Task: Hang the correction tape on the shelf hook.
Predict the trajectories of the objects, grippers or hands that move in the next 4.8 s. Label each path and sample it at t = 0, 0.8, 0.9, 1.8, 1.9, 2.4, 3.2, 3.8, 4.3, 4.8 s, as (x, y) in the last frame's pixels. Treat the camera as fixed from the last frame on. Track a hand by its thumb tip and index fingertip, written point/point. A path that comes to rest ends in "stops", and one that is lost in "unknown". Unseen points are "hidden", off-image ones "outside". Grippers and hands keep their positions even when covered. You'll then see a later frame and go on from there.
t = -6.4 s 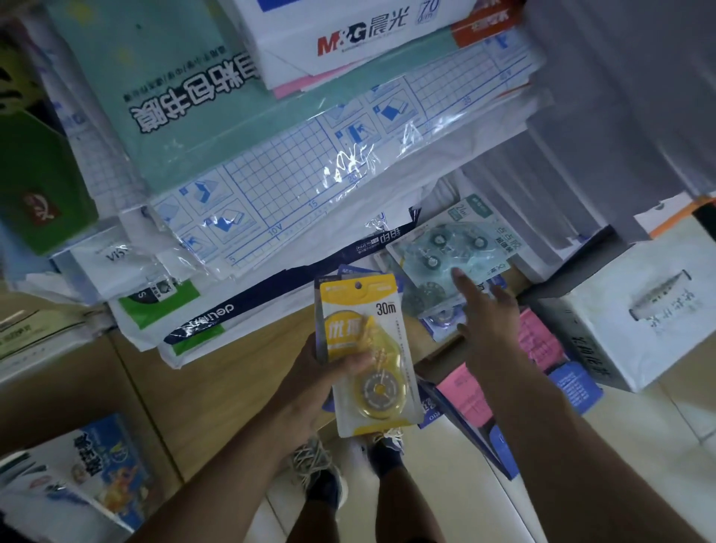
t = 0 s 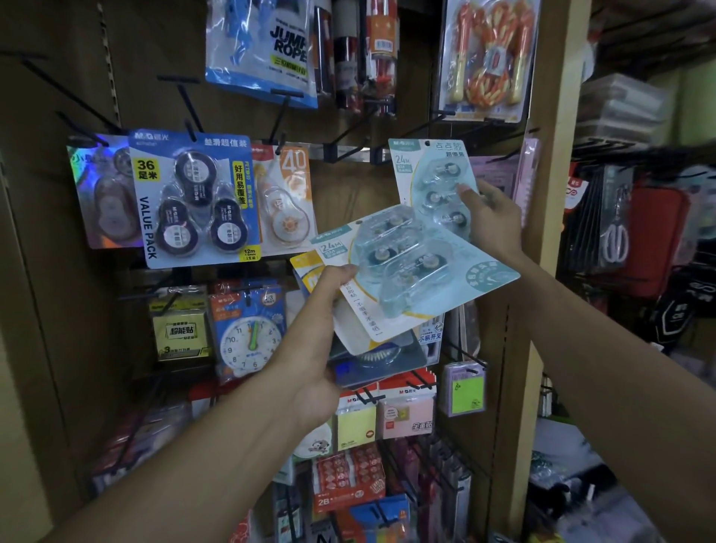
teal correction tape multipack: (439, 190) (391, 203) (385, 205) (371, 208) (371, 208) (371, 208) (371, 208) (371, 208) (371, 208) hidden
teal correction tape multipack: (412, 269) (381, 309) (380, 313) (377, 322) (379, 315) (434, 197) (416, 197) (385, 207) stops
yellow correction tape pack: (324, 289) (288, 320) (288, 323) (311, 337) (311, 332) (355, 333) (332, 305) (316, 328) (326, 324) (343, 233)
holographic green correction tape pack: (375, 358) (341, 409) (343, 411) (286, 358) (284, 349) (341, 408) (333, 385) (303, 404) (281, 350) (272, 342)
left hand: (364, 269)/(384, 285) (318, 306)/(334, 312) (307, 319)/(309, 321) (343, 324)/(299, 336) (344, 328)/(307, 336) (350, 310)/(352, 324) (330, 286)/(348, 301) (301, 299)/(311, 315) (324, 311)/(307, 319) (287, 328)/(268, 326)
right hand: (465, 188)/(464, 182) (405, 198)/(421, 193) (406, 197)/(422, 187) (387, 358)/(391, 284) (392, 346)/(397, 291) (417, 219)/(463, 177) (403, 209)/(436, 181) (372, 186)/(399, 168) (322, 370)/(333, 279) (335, 258)/(360, 211)

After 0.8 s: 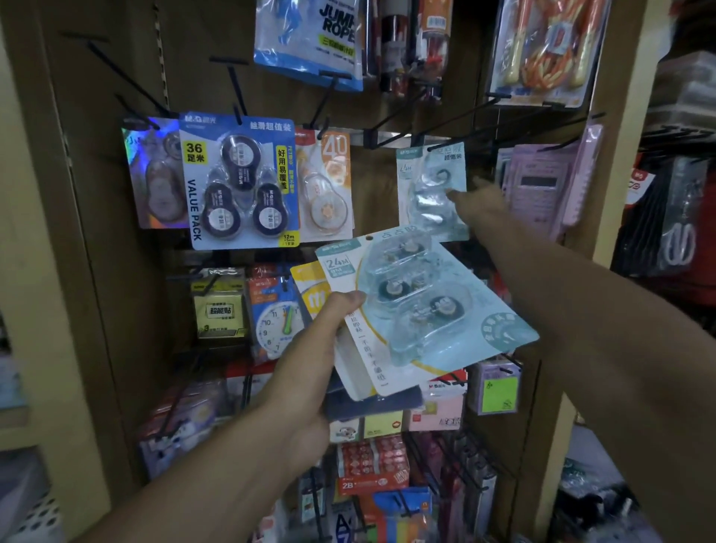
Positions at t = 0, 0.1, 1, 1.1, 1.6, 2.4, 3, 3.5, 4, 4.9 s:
teal correction tape multipack: (420, 302) (417, 306) (418, 313) (421, 305) (481, 187) (460, 187) (428, 196) stops
yellow correction tape pack: (324, 308) (324, 311) (350, 327) (350, 321) (396, 326) (376, 297) (356, 318) (367, 315) (386, 223) (394, 179)
holographic green correction tape pack: (375, 401) (376, 403) (324, 349) (322, 340) (381, 405) (375, 381) (340, 395) (319, 340) (310, 331) (319, 303)
left hand: (356, 296)/(371, 303) (344, 308)/(345, 310) (387, 317)/(336, 325) (386, 320)/(344, 325) (397, 303)/(392, 317) (379, 277)/(392, 293) (343, 288)/(351, 305) (368, 302)/(346, 309) (329, 317)/(307, 314) (345, 291)/(331, 284)
right hand: (448, 187)/(464, 183) (449, 187)/(466, 177) (429, 355)/(436, 278) (434, 342)/(444, 285) (464, 210)/(516, 166) (447, 199)/(483, 170) (416, 174)/(444, 156) (362, 362)/(376, 269) (376, 248)/(404, 200) (380, 197)/(404, 163)

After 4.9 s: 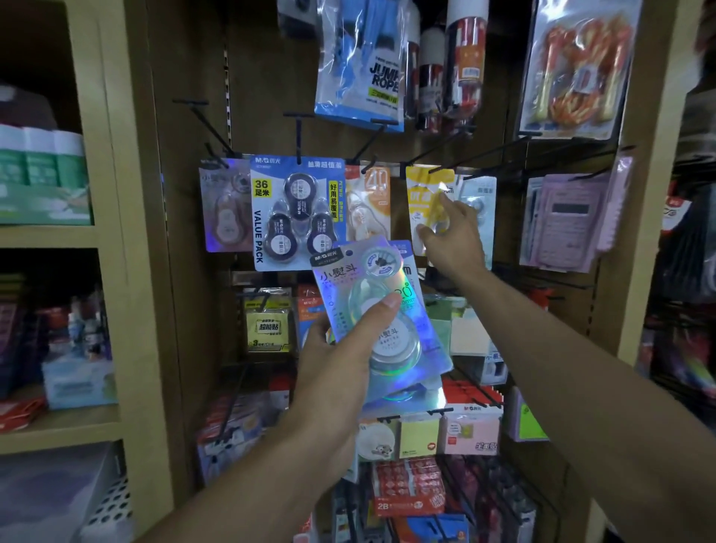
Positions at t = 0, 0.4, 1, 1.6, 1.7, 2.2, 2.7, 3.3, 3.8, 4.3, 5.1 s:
yellow correction tape pack: (431, 208) (415, 212) (406, 212) stops
holographic green correction tape pack: (380, 317) (358, 331) (372, 335) (356, 329) (342, 319) (236, 216) (220, 192) (226, 189) (227, 206) stops
purple correction tape pack: (409, 269) (388, 282) (394, 292) (311, 344) (301, 347) (211, 361) (149, 338) (162, 327) (187, 338) (326, 307) (453, 196)
holographic green correction tape pack: hidden hidden hidden hidden hidden (224, 443) (185, 427) (194, 417) (215, 423) (267, 321) (395, 286)
left hand: (403, 307)/(385, 302) (358, 309)/(351, 312) (346, 304)/(374, 319) (337, 317)/(317, 325) (321, 322)/(307, 329) (204, 341)/(222, 352) (122, 320)/(126, 332) (136, 313)/(129, 318) (173, 326)/(176, 325) (298, 309)/(290, 311) (396, 254)/(372, 247)
right hand: (419, 224)/(441, 194) (412, 214)/(436, 191) (366, 378)/(388, 303) (353, 370)/(357, 308) (339, 356)/(340, 300) (225, 255)/(238, 213) (203, 217)/(217, 173) (225, 216)/(233, 216) (233, 264)/(227, 244) (328, 326)/(351, 278) (441, 223)/(470, 190)

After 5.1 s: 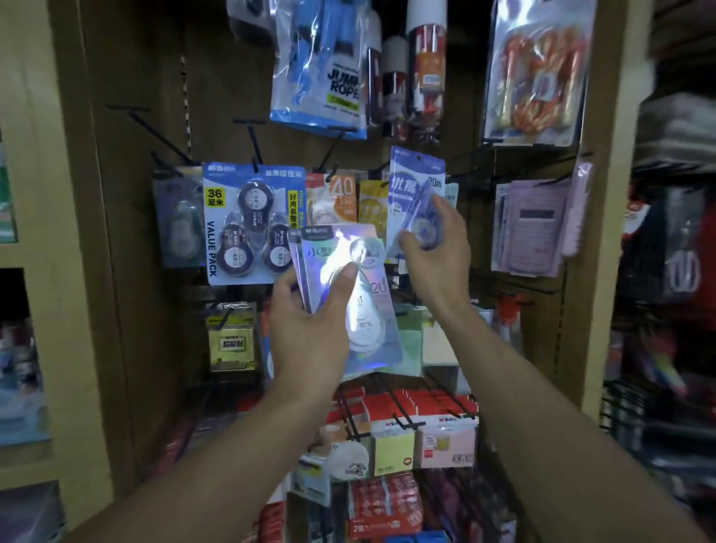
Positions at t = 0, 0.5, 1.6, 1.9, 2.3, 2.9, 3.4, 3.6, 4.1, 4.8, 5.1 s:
purple correction tape pack: (415, 204) (416, 210) (402, 215) (385, 210) (376, 220) (368, 225) stops
holographic green correction tape pack: (352, 300) (314, 299) (329, 280) (323, 297) (306, 321) (244, 332) (103, 231) (119, 206) (126, 212) (45, 206) (45, 206)
holographic pink correction tape pack: (298, 269) (273, 260) (295, 245) (290, 259) (273, 280) (215, 303) (51, 355) (9, 360) (27, 357) (52, 347) (107, 296)
left hand: (352, 266)/(328, 259) (327, 268)/(305, 257) (340, 258)/(320, 245) (336, 272)/(318, 256) (321, 290)/(303, 275) (248, 302)/(252, 305) (36, 340)/(33, 328) outside (8, 339)/outside (36, 322)/(31, 309) (95, 281)/(91, 274)
right hand: (405, 232)/(434, 197) (411, 232)/(431, 194) (399, 232)/(416, 197) (379, 246)/(393, 209) (385, 242)/(392, 212) (278, 375)/(290, 302) (169, 278)/(168, 228) (170, 249)/(170, 201) (161, 245)/(174, 209) (138, 251)/(140, 232) (122, 345)/(151, 253)

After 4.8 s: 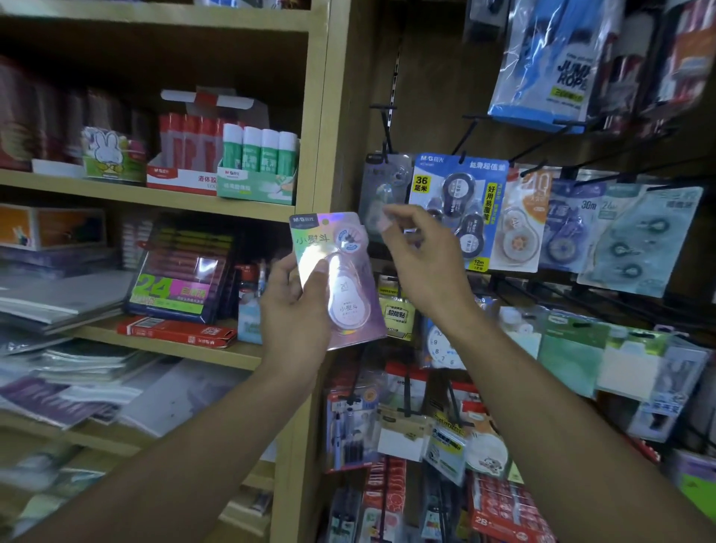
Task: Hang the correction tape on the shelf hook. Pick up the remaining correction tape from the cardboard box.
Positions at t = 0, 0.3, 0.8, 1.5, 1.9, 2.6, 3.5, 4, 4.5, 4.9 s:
holographic pink correction tape pack: (338, 280) (370, 252) (384, 178) (386, 182) (384, 189) (384, 198) stops
left hand: (324, 262)/(320, 252) (356, 240)/(355, 234) (382, 201)/(364, 174) (373, 176)/(388, 197) (352, 209)/(360, 205) (386, 372)/(397, 373) outside outside outside outside
right hand: (384, 221)/(381, 207) (364, 290)/(390, 225) (379, 212)/(383, 164) (371, 205)/(382, 171) (376, 202)/(387, 187) (418, 328)/(413, 308) outside outside outside outside

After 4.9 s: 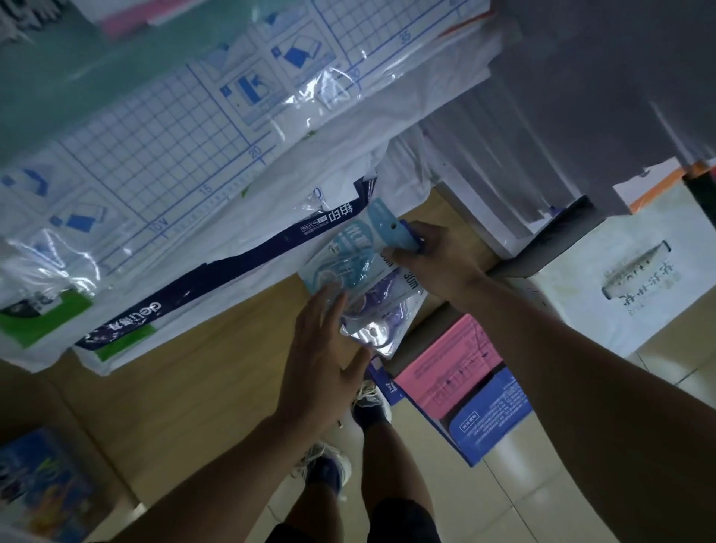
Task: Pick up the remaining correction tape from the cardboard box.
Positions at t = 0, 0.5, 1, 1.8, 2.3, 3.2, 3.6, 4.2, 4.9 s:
light blue correction tape pack: (356, 253) (288, 399) hidden hidden hidden hidden hidden hidden hidden
purple correction tape pack: (380, 298) (379, 392) hidden hidden hidden hidden hidden hidden hidden
purple correction tape pack: (386, 327) (414, 437) hidden hidden hidden hidden hidden hidden hidden
left hand: (375, 343)/(345, 283) (320, 411)/(317, 361) unknown
right hand: (383, 248)/(387, 240) (342, 322)/(344, 297) unknown

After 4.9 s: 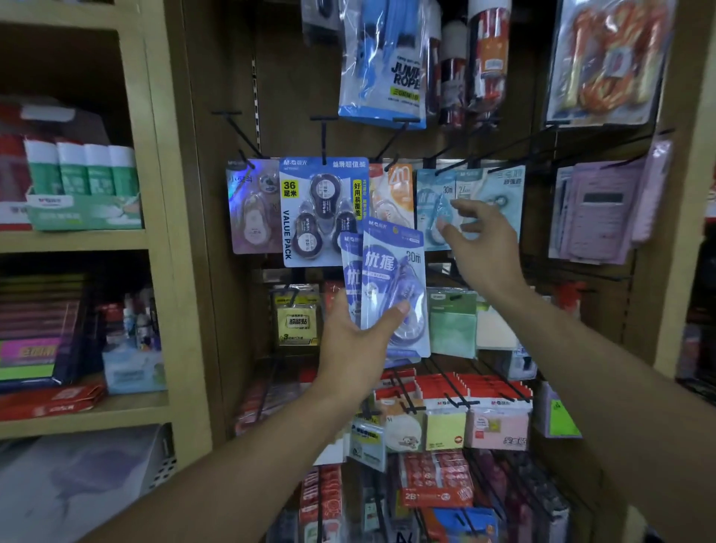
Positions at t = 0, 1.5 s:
purple correction tape pack: (395, 289) (471, 254)
purple correction tape pack: (351, 280) (397, 292)
left hand: (414, 298)/(373, 268) (404, 292)/(399, 266)
right hand: (442, 218)/(454, 201) (467, 292)/(485, 243)

